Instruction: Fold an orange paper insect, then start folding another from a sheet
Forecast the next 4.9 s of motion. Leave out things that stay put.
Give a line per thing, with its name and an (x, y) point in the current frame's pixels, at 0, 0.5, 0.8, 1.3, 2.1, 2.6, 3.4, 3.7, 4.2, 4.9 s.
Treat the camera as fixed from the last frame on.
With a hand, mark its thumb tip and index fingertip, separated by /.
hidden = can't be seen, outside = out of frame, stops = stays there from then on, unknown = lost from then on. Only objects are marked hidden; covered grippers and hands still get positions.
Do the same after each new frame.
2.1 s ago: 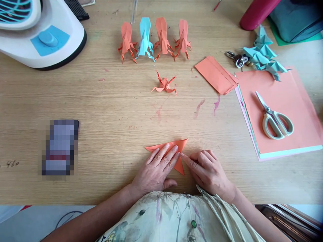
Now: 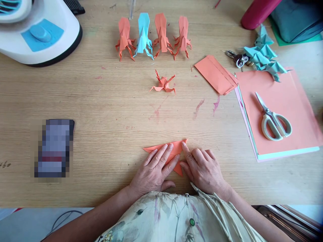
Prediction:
orange folded paper triangle: (171, 152) (171, 152) (171, 152) (171, 152) (170, 153) (166, 141) (166, 141) stops
left hand: (179, 188)/(179, 155) (179, 188)/(179, 155) (179, 187)/(179, 155) (179, 188)/(180, 155) (174, 183)/(177, 155) (161, 162)/(168, 152) (159, 164)/(169, 152) (159, 165)/(169, 152) (163, 155)/(173, 144) (171, 136)/(168, 124)
right hand: (182, 161)/(181, 141) (178, 162)/(177, 145) (180, 160)/(179, 140) (184, 157)/(186, 137) (193, 157)/(189, 146) (186, 171)/(175, 164) (189, 171)/(180, 167) (194, 174)/(184, 170) (178, 159)/(169, 147) (179, 160)/(170, 150)

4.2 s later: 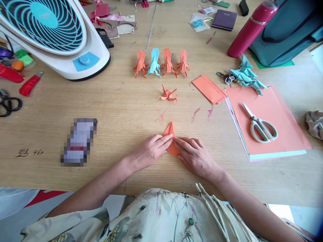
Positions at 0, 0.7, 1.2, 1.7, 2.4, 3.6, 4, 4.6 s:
orange folded paper triangle: (169, 141) (170, 141) (172, 140) (170, 146) (169, 145) (176, 132) (177, 131) (171, 133)
left hand: (166, 151)/(174, 141) (173, 135)/(170, 125) (177, 129)/(174, 124) (176, 131)/(171, 132) (171, 132)/(164, 136) (147, 122)/(150, 124) (158, 129)/(158, 128) (157, 131)/(157, 132)
right hand: (178, 154)/(171, 143) (179, 155)/(171, 146) (185, 148)/(184, 135) (177, 150)/(182, 156) (178, 148)/(184, 154) (182, 133)/(181, 139) (180, 133)/(181, 140) (173, 139)/(169, 139)

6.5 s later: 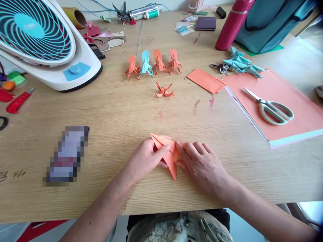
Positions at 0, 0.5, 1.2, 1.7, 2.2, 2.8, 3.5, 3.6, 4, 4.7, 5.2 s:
orange folded paper triangle: (169, 151) (168, 152) (172, 151) (173, 152) (176, 155) (179, 157) (172, 160) (173, 161) (174, 170) (172, 131) (172, 131)
left hand: (174, 145)/(174, 143) (174, 148)/(173, 154) (178, 144)/(175, 148) (175, 149)/(180, 151) (182, 159)/(187, 145) (181, 151)/(181, 149) (173, 150)/(170, 153) (173, 151)/(171, 154) (175, 159)/(173, 165) (177, 137)/(175, 132) (176, 135)/(172, 134)
right hand: (177, 161)/(176, 145) (178, 162)/(179, 148) (183, 169)/(182, 167) (180, 179)/(179, 175) (201, 168)/(192, 164) (193, 148)/(191, 139) (180, 153)/(187, 156) (181, 154)/(185, 155) (180, 163)/(185, 165) (184, 138)/(186, 141) (179, 144)/(180, 143)

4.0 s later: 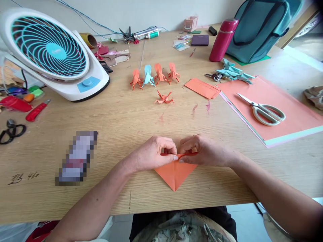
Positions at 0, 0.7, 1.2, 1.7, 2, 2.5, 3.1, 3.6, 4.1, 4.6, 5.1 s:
orange folded paper triangle: (175, 169) (173, 132) (172, 132) (174, 135) (179, 128) (175, 131) (166, 125) (162, 125) (152, 121) (147, 118) (144, 120)
white-handled scissors: (260, 108) (260, 108) (260, 108) (260, 108) (260, 108) (260, 108) (260, 108) (260, 108) (256, 107) (265, 97) (178, 147)
left hand: (176, 158)/(174, 163) (177, 136)/(175, 134) (176, 135)/(173, 135) (177, 140)/(176, 137) (176, 137)/(179, 131) (177, 135)/(177, 130) (173, 132)/(170, 129) (164, 126)/(162, 120) (152, 121)/(151, 115) (147, 118)/(148, 115) (142, 117)/(143, 114)
right hand: (180, 162)/(185, 164) (183, 137)/(186, 141) (178, 142)/(180, 143) (177, 141)/(189, 146) (184, 130)/(187, 138) (180, 135)/(184, 140) (176, 139)/(182, 146) (178, 135)/(180, 142) (262, 112)/(269, 112) (256, 108)/(259, 108) (171, 156)/(176, 158)

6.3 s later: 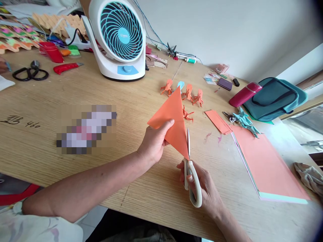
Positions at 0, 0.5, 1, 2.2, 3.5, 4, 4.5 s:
orange folded paper triangle: (172, 123) (173, 123) (173, 123) (174, 125) (176, 129) (173, 123) (174, 123)
white-handled scissors: (190, 166) (191, 167) (191, 167) (190, 166) (191, 163) (241, 146) (267, 167)
left hand: (176, 119)/(172, 119) (178, 120)/(173, 120) (178, 121)/(174, 121) (179, 121)/(174, 122) (181, 126)/(177, 127) (179, 122)/(173, 121) (178, 124)/(172, 122)
right hand: (185, 174)/(178, 173) (185, 172)/(180, 174) (184, 172)/(180, 174) (185, 169)/(180, 174) (186, 166)/(187, 177) (233, 158)/(235, 161) (248, 161)/(248, 159)

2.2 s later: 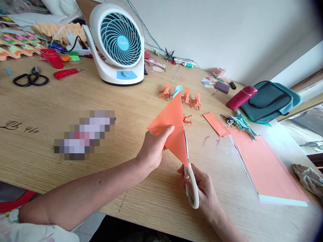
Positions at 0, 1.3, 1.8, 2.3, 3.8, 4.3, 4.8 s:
orange folded paper triangle: (172, 128) (174, 133) (170, 127) (172, 126) (180, 178) (177, 177) (177, 177)
white-handled scissors: (189, 169) (190, 167) (239, 149) (265, 169) (271, 176) stops
left hand: (177, 125)/(172, 126) (179, 130)/(175, 130) (176, 125)/(171, 125) (175, 128)/(170, 125) (178, 173)/(182, 175) (182, 202)/(181, 178) (185, 212)/(183, 179)
right hand: (183, 173)/(179, 177) (184, 169)/(186, 181) (231, 160)/(234, 164) (247, 163)/(246, 162) (209, 168)/(202, 154) (190, 190)/(182, 170) (189, 168)/(186, 150)

